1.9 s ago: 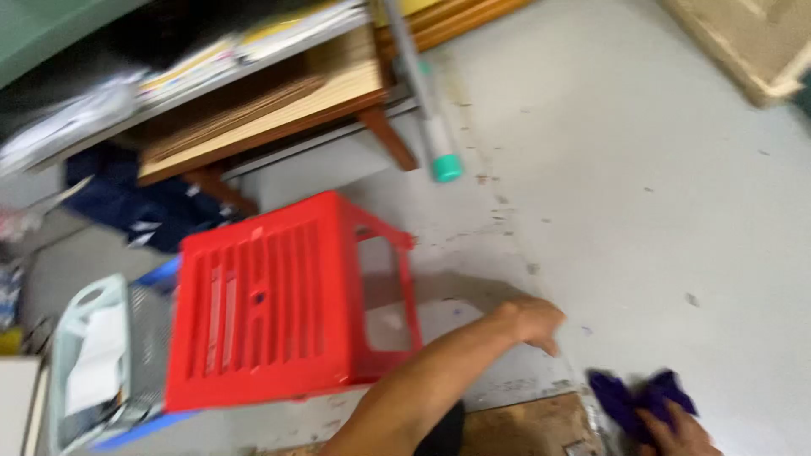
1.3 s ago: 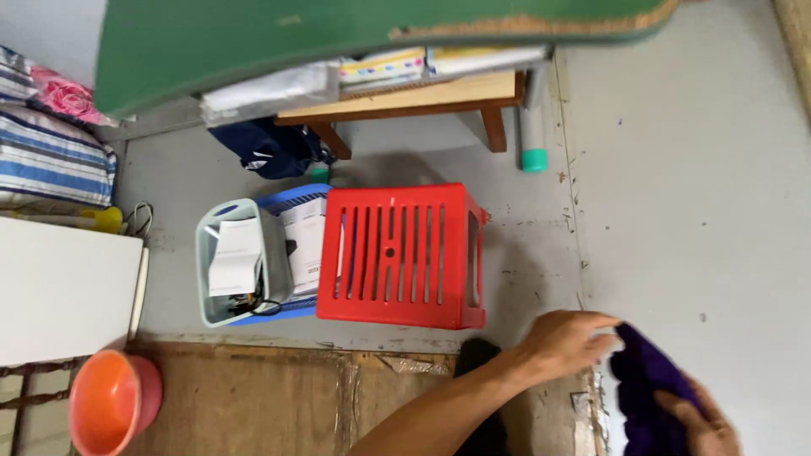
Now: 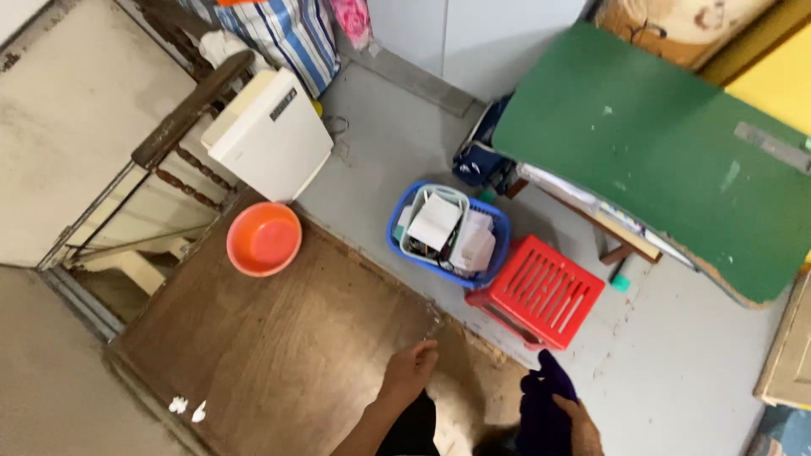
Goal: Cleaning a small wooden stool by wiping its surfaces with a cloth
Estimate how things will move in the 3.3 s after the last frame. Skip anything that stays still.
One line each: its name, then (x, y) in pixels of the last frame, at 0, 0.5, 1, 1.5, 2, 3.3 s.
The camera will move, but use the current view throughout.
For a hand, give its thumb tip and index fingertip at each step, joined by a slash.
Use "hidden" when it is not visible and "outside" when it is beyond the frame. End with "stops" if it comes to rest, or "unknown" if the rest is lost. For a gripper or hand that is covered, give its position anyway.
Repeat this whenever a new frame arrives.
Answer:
purple cloth: (545, 405) (485, 323) (489, 263) (476, 268) (480, 254) hidden
blue basket holding a smaller basket and papers: (449, 234) (449, 234) (449, 234) (449, 234) (449, 234) (475, 240)
left hand: (436, 354)/(438, 346) (388, 296)/(392, 293) (397, 237)/(398, 241) (395, 226)/(394, 230) (392, 222)/(386, 213) (450, 175)/(442, 184)
right hand: (556, 397)/(554, 394) (490, 308)/(494, 300) (492, 249)/(492, 251) (481, 258)/(485, 264) (480, 243)/(487, 254) unknown

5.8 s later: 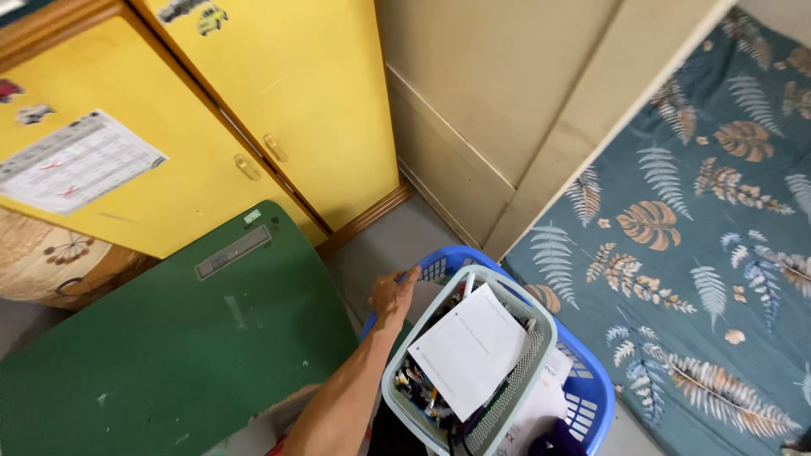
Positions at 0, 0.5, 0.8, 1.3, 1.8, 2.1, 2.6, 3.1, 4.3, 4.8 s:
left hand: (417, 270)/(407, 278) (404, 278)/(406, 285) (395, 277)/(400, 289) (399, 287)/(409, 284) (423, 284)/(404, 279) outside/(488, 417) unknown

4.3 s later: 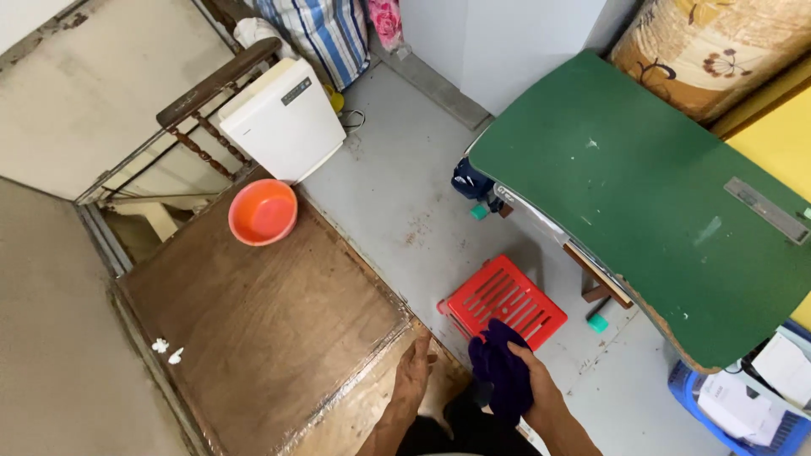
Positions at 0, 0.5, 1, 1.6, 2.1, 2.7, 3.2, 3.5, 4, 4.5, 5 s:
purple cloth: (502, 370) (472, 320) (423, 299) (402, 339) (420, 332) (442, 325) (460, 251) (472, 240) (508, 270) (502, 268) (457, 309)
red plastic stool: (502, 305) (502, 305) (502, 305) (502, 305) (504, 307) (468, 300) (459, 292) (459, 288) (461, 283) stops
left hand: (423, 332)/(430, 335) (409, 265)/(416, 280) (403, 264)/(415, 257) (417, 273)/(413, 284) (469, 291)/(475, 281) (453, 272)/(461, 272) (439, 250)/(441, 261) (436, 246)/(431, 263) (442, 249)/(444, 246) stops
right hand: (509, 342)/(495, 333) (478, 325)/(488, 304) (447, 290)/(441, 284) (425, 350)/(426, 335) (426, 338)/(436, 346) (432, 322)/(448, 331) (452, 253)/(468, 250) (464, 240)/(478, 238) (497, 271)/(512, 264) (491, 274)/(503, 265) (437, 308)/(450, 303)

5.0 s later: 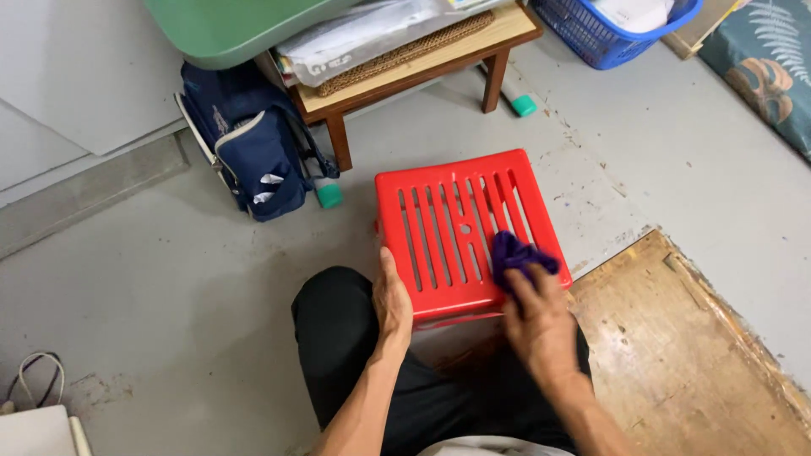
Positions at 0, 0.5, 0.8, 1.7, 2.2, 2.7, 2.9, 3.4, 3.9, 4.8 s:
purple cloth: (520, 260) (412, 204) (428, 212) (533, 253) (569, 252) (474, 273) (462, 285) (585, 222) (573, 216) (502, 130)
red plastic stool: (466, 237) (468, 234) (467, 233) (462, 229) (464, 236) (515, 218) (503, 221) (513, 216) (506, 211) (499, 198)
left hand: (384, 250)/(385, 253) (386, 243)/(396, 256) (390, 237)/(394, 253) (398, 244)/(388, 242) (385, 249)/(385, 243) (426, 231)/(400, 230) (432, 238)/(402, 243) (466, 253)/(407, 237) stops
right hand: (507, 301)/(505, 272) (410, 234)/(405, 209) (436, 248)/(428, 221) (535, 278)/(535, 250) (580, 223)/(568, 235) (466, 272)/(473, 238) (459, 288)/(462, 257) (590, 248)/(589, 220) (573, 236)/(574, 202) (461, 138)/(444, 134)

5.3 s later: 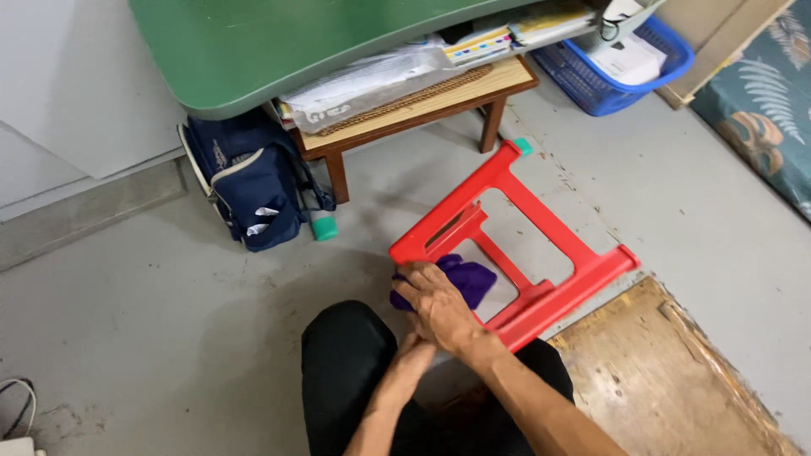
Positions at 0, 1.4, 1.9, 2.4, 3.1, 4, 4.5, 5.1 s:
purple cloth: (450, 282) (526, 334) (525, 332) (581, 293) (553, 279) (370, 246) (434, 331) (588, 258)
red plastic stool: (504, 253) (506, 256) (469, 238) (466, 249) (476, 260) (464, 254) (474, 256) (481, 251)
left hand: (440, 327)/(417, 302) (443, 266)/(437, 267) (442, 298)/(403, 266) (462, 337)/(406, 302) (476, 362)/(416, 312) (463, 354)/(417, 315) (462, 364)/(427, 316) (457, 302)/(407, 282)
right hand: (410, 310)/(393, 287) (507, 374)/(512, 338) (522, 342)/(541, 309) (582, 304)/(613, 269) (550, 306)/(556, 268) (392, 264)/(367, 226) (457, 357)/(436, 313) (583, 279)/(600, 244)

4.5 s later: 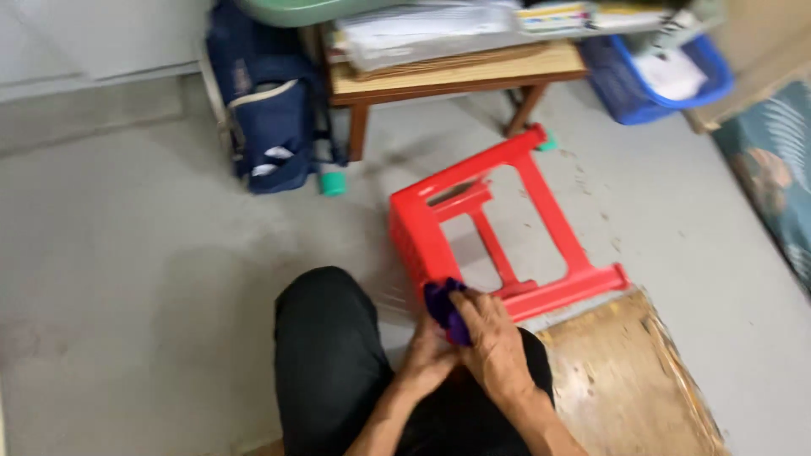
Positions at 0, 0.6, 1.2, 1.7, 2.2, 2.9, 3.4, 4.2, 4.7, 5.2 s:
purple cloth: (447, 308) (613, 263) (519, 135) (398, 210) (456, 218) (494, 299) (591, 309) (569, 263) (608, 245) (480, 305)
red plastic stool: (497, 241) (506, 237) (503, 246) (521, 237) (513, 243) (507, 215) (523, 236) (530, 227) (525, 226) (522, 219)
left hand: (467, 345)/(435, 292) (476, 283)/(421, 254) (473, 285)/(421, 257) (468, 280)/(446, 254) (479, 299)/(423, 262) (434, 281)/(426, 255) (486, 259)/(440, 251) (495, 257)/(456, 251) (485, 256)/(449, 251) (472, 328)/(465, 299)
right hand: (465, 338)/(454, 290) (602, 283)/(629, 252) (521, 154)/(526, 120) (396, 240)/(378, 196) (452, 221)/(465, 207) (511, 279)/(497, 273) (580, 306)/(602, 295) (559, 289)/(577, 254) (585, 271)/(609, 237) (483, 336)/(475, 294)

